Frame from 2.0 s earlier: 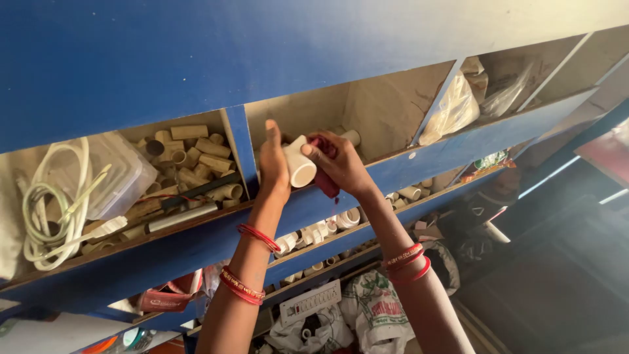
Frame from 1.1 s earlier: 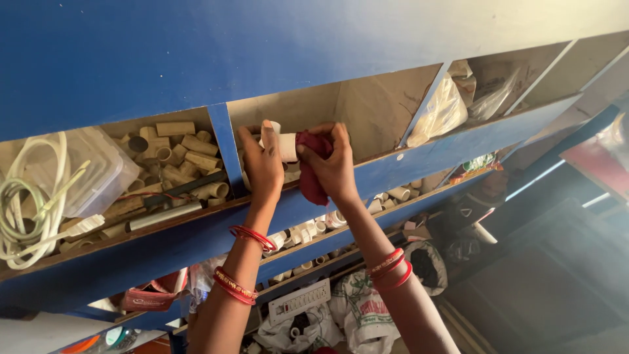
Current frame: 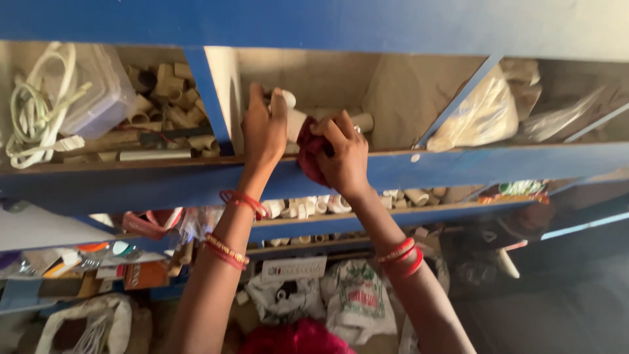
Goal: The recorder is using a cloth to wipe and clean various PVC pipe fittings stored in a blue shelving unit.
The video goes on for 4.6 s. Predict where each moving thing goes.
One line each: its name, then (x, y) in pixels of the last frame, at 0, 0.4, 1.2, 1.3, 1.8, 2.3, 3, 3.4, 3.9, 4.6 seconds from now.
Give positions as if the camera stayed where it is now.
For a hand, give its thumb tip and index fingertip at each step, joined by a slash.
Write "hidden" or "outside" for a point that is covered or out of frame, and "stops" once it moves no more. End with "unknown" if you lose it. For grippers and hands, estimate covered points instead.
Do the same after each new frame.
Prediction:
dark red cloth: (313, 155) (309, 134) (328, 134) (332, 130) (322, 132) (332, 122) (326, 134) (362, 123) (343, 119) (337, 122)
white PVC tee fitting: (291, 118) (284, 113) (298, 113) (301, 109) (296, 113) (300, 97) (303, 113) (319, 102) (320, 204) hidden
left hand: (276, 89)/(272, 97) (261, 89)/(271, 99) (283, 93)/(277, 91) (288, 96)/(281, 87) (302, 98)/(294, 98) (306, 101)/(301, 93) (307, 103)/(294, 100) (319, 109)/(310, 81) (321, 213)/(310, 184) (295, 220)/(299, 213)
right hand: (318, 143)/(318, 129) (306, 149)/(299, 129) (321, 135)/(325, 116) (321, 131)/(330, 112) (324, 136)/(325, 120) (329, 121)/(335, 107) (322, 132)/(331, 120) (359, 104)/(357, 91) (371, 107)/(371, 96) (354, 108)/(351, 101)

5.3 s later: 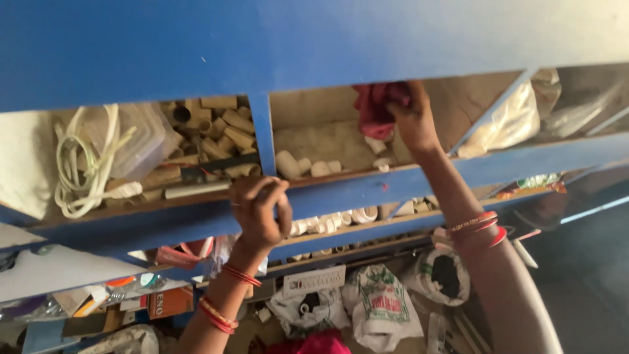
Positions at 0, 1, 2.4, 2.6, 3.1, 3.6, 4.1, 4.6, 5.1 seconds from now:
dark red cloth: (377, 108) (364, 113) (325, 123) (339, 130) (348, 132) (366, 132) (354, 130) (340, 138) (357, 133)
white PVC pipe fitting: (377, 144) (353, 131) (309, 126) (317, 134) (325, 135) (343, 147) (342, 156) (341, 166) (339, 175)
left hand: (280, 192)/(283, 183) (293, 189)/(291, 182) (298, 121)/(312, 124) (303, 126)/(317, 126) (307, 119)/(313, 117) (339, 129)/(335, 122) (327, 124)/(343, 136) (309, 116)/(320, 120) (334, 127)/(333, 131)
right hand: (390, 105)/(391, 79) (360, 141)/(359, 79) (321, 129)/(322, 110) (328, 125)/(335, 116) (334, 142)/(338, 110) (375, 113)/(357, 106) (342, 127)/(350, 109) (329, 141)/(347, 112) (356, 119)/(354, 109)

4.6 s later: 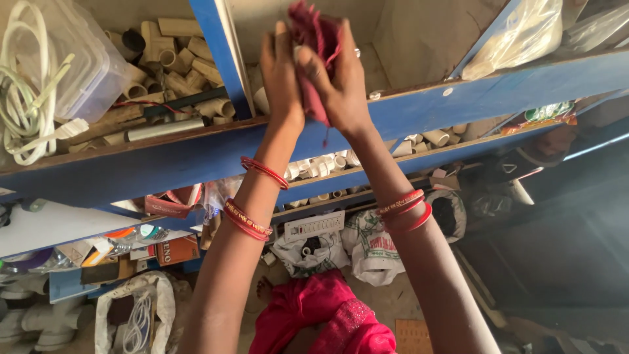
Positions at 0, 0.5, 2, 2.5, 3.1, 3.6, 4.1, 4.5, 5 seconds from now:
dark red cloth: (316, 51) (338, 46) (391, 76) (372, 82) (380, 88) (380, 85) (381, 83) (378, 84) (383, 83)
white PVC pipe fitting: (321, 88) (320, 99) (351, 171) hidden hidden hidden hidden hidden hidden
white PVC tee fitting: hidden hidden (315, 104) (315, 104) hidden hidden hidden hidden (323, 72)
left hand: (280, 27)/(296, 35) (308, 35)/(309, 44) (355, 172)/(352, 173) (301, 144)/(314, 137) (331, 90)/(346, 101) (341, 100)/(349, 65) (338, 96)/(341, 99) (310, 95)/(308, 96) (332, 55)/(325, 39)
right hand: (302, 54)/(322, 16) (335, 26)/(333, 15) (388, 61)/(407, 45) (366, 71)/(387, 50) (380, 88)/(392, 61) (377, 87)/(395, 59) (377, 83)/(395, 57) (377, 83)/(392, 58) (382, 81)/(397, 53)

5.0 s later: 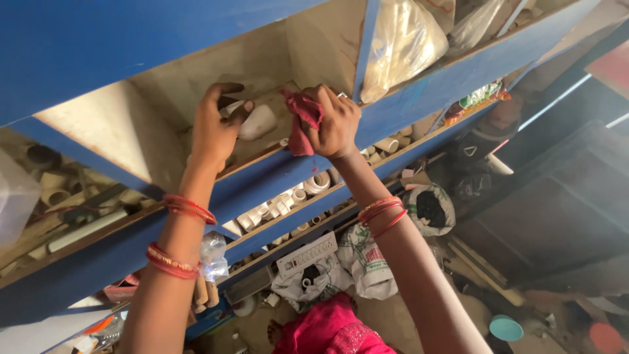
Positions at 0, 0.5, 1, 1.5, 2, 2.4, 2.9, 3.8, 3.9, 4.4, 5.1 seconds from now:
dark red cloth: (304, 121) (251, 128) (263, 125) (245, 120) (255, 114) (260, 95) (246, 103) (238, 108) (252, 109) (229, 124) (214, 122)
white PVC tee fitting: (254, 120) (224, 116) (222, 115) (219, 115) (216, 114) (228, 103) (208, 81) (222, 123) (223, 127) (210, 120) (205, 124)
left hand: (254, 105)/(244, 92) (193, 92)/(214, 106) (206, 97)/(211, 104) (188, 99)/(175, 86) (213, 107)/(172, 92) (248, 107)/(228, 96) (193, 91)/(195, 86) (191, 113)/(178, 94) (190, 110)/(175, 86) (166, 96)/(209, 112) (152, 95)/(210, 102)
right hand: (302, 120)/(307, 93) (256, 109)/(258, 92) (234, 96)/(230, 105) (225, 107)/(233, 92) (232, 91)/(225, 86) (245, 71)/(238, 68) (251, 69)/(243, 61) (230, 84)/(231, 95) (237, 83)/(229, 92) (219, 111)/(228, 94) (231, 158)/(208, 120)

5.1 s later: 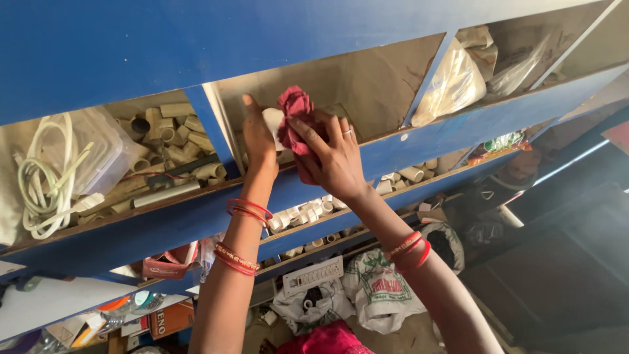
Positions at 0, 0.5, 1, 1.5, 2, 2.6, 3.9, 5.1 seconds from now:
dark red cloth: (297, 123) (318, 158) (313, 130) (316, 117) (302, 128) (315, 145) (299, 141) (297, 133)
white PVC tee fitting: (273, 127) (285, 127) (284, 129) (277, 126) (285, 125) (266, 105) (273, 103) (275, 115)
left hand: (243, 97)/(281, 110) (260, 98)/(282, 118) (268, 98)/(285, 117) (243, 108)/(266, 110) (264, 100)/(266, 97) (242, 94)/(255, 94) (264, 102)/(262, 87) (272, 98)/(276, 105)
right hand: (301, 154)/(296, 120) (308, 152)/(301, 129) (326, 147)/(302, 125) (310, 126)/(329, 96) (307, 138)/(306, 111) (312, 151)/(318, 125) (293, 141)/(285, 137) (313, 145)/(301, 118)

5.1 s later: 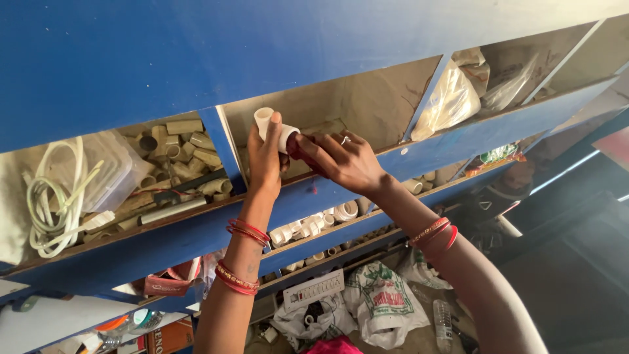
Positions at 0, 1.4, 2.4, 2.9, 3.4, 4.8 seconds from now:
dark red cloth: (298, 148) (353, 144) (367, 142) (365, 144) (364, 144) (328, 144)
white PVC tee fitting: (276, 131) (344, 255) hidden hidden hidden hidden
left hand: (274, 116)/(278, 121) (348, 249)/(340, 244) (357, 234)/(350, 224) (318, 127)/(310, 123) (319, 173)/(307, 162) (338, 141)/(319, 103)
right hand: (313, 159)/(302, 134) (359, 149)/(366, 134) (372, 152)/(377, 137) (370, 155)/(377, 139) (370, 155)/(375, 141) (338, 123)/(323, 113)

